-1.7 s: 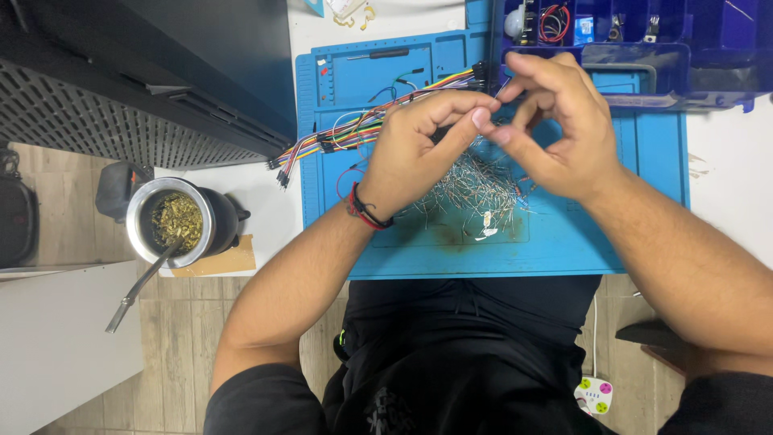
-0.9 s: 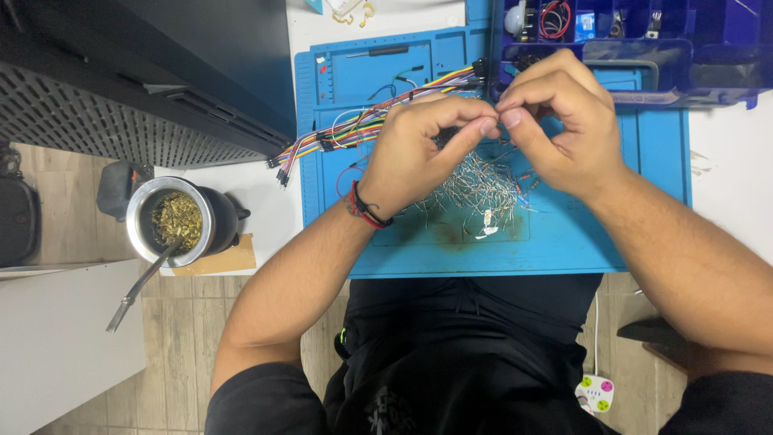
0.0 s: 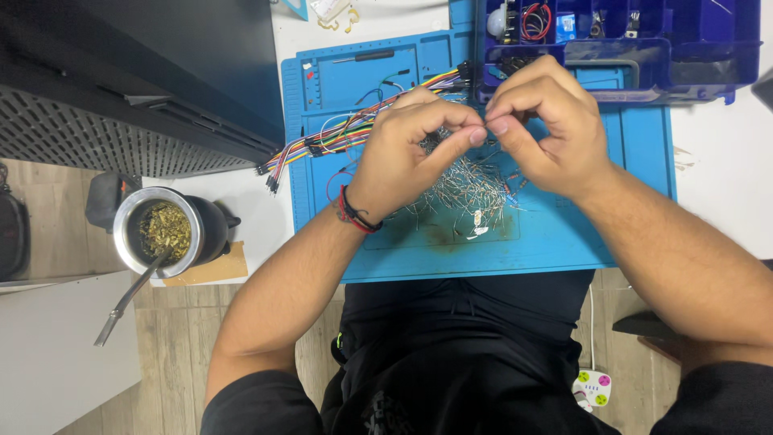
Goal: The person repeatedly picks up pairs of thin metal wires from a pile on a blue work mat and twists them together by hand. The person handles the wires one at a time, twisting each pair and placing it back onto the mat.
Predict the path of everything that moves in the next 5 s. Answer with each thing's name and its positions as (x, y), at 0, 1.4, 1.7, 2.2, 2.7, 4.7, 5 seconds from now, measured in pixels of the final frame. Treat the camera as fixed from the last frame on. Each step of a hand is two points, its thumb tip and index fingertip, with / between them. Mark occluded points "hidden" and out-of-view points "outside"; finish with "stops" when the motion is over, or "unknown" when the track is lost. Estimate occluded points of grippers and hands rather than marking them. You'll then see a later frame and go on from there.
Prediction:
left hand: (484, 140)/(481, 140) (480, 131)/(475, 111) (482, 136)/(478, 122) (483, 135)/(478, 126) (483, 136)/(478, 126) (489, 148)/(482, 141) (493, 149)/(485, 143)
right hand: (497, 118)/(495, 120) (556, 203)/(549, 169) (550, 196)/(541, 174) (551, 186)/(551, 178) (548, 185)/(546, 174) outside (592, 179)/(598, 172)

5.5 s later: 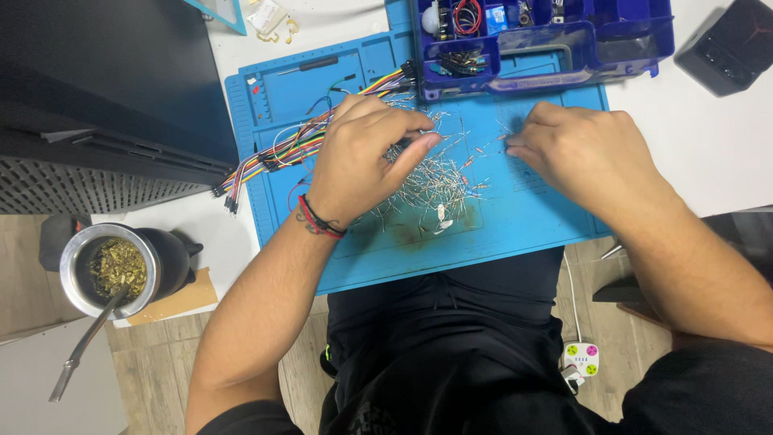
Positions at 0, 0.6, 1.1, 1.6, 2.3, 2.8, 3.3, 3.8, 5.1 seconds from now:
thin metal wire resistor: (507, 140) (491, 151) (489, 148) (454, 159) (431, 123) (444, 123) (440, 138) (431, 115) (462, 104)
left hand: (437, 145)/(430, 140) (436, 145)/(431, 139) (449, 165)/(441, 143) (447, 164)/(446, 161) (427, 136)/(425, 134) (429, 135)/(427, 133) (437, 147)/(435, 141) (417, 124)/(415, 119) (433, 135)/(418, 113)
right hand: (515, 156)/(526, 149) (521, 163)/(532, 148) (514, 166)/(520, 151) (471, 172)/(483, 167) outside/(638, 1) (463, 125)/(473, 112) (449, 145)/(458, 139) (448, 121)/(457, 105) (479, 96)/(485, 102)

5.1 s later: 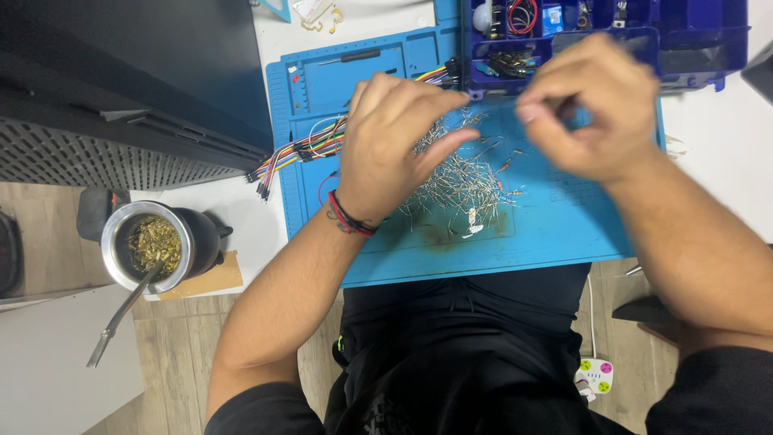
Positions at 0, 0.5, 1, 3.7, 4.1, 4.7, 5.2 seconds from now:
left hand: (478, 137)/(465, 112) (465, 123)/(457, 109) (462, 122)/(459, 109) (462, 120)/(459, 112) (462, 119)/(458, 111) (385, 70)/(363, 25) (319, 57)/(304, 19)

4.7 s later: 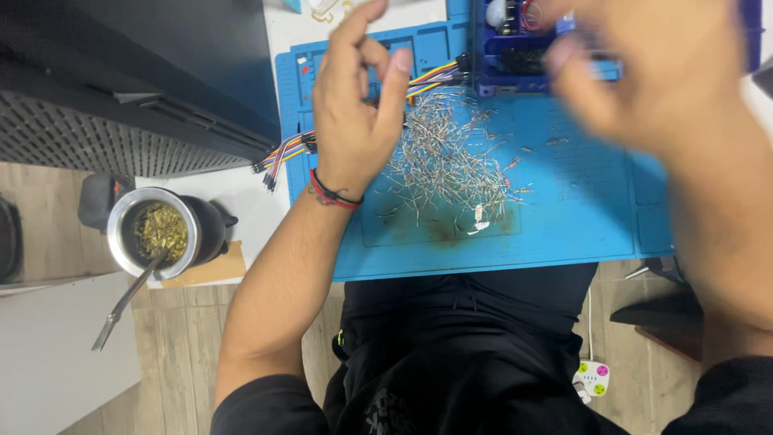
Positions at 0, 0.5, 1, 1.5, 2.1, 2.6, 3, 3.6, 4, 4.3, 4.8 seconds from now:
thin metal wire resistor: hidden hidden hidden (441, 152) (470, 117) (472, 119) (478, 116) (479, 113) (486, 120) (486, 125) (480, 126)
left hand: (402, 63)/(383, 17) (338, 48)/(324, 9) (369, 63)/(372, 29) (406, 82)/(419, 62) (463, 132)/(459, 120) (463, 124)/(460, 130) (454, 120)/(453, 126) (471, 121)/(465, 129) (465, 145)/(457, 131) (484, 133)/(482, 131) (474, 126)/(466, 134)
right hand: (519, 90)/(499, 68) (446, 190)/(418, 151) (443, 188)/(430, 139) (447, 158)/(448, 158) (478, 118)/(473, 118) (471, 134)/(477, 118) (474, 126)/(482, 118) (477, 125)/(488, 113) (491, 118)/(502, 114) (490, 126)/(501, 124) (479, 136)/(493, 120)

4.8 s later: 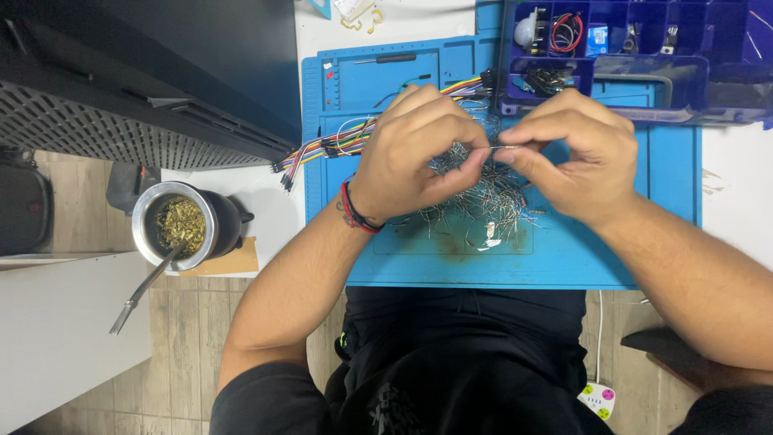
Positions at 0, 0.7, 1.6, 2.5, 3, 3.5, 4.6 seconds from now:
left hand: (490, 148)/(482, 156) (492, 149)/(497, 145) (491, 152)/(494, 147) (488, 141)/(486, 140) (492, 146)/(489, 148) (494, 146)/(494, 142) (503, 162)/(501, 157)
right hand: (495, 156)/(511, 141) (502, 142)/(513, 138) (502, 147)/(509, 143) (497, 148)/(516, 135) (511, 138)/(516, 136) (502, 144)/(518, 124) (509, 152)/(521, 156)

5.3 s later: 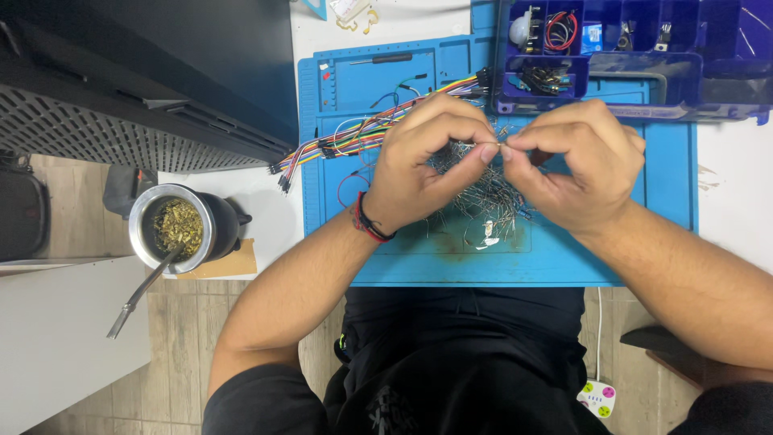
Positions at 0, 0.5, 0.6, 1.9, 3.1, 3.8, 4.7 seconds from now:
left hand: (494, 155)/(493, 152) (494, 151)/(497, 144) (492, 150)/(495, 144) (493, 152)/(497, 150) (458, 156)/(472, 151) (461, 174)/(460, 175) (469, 159)/(466, 159)

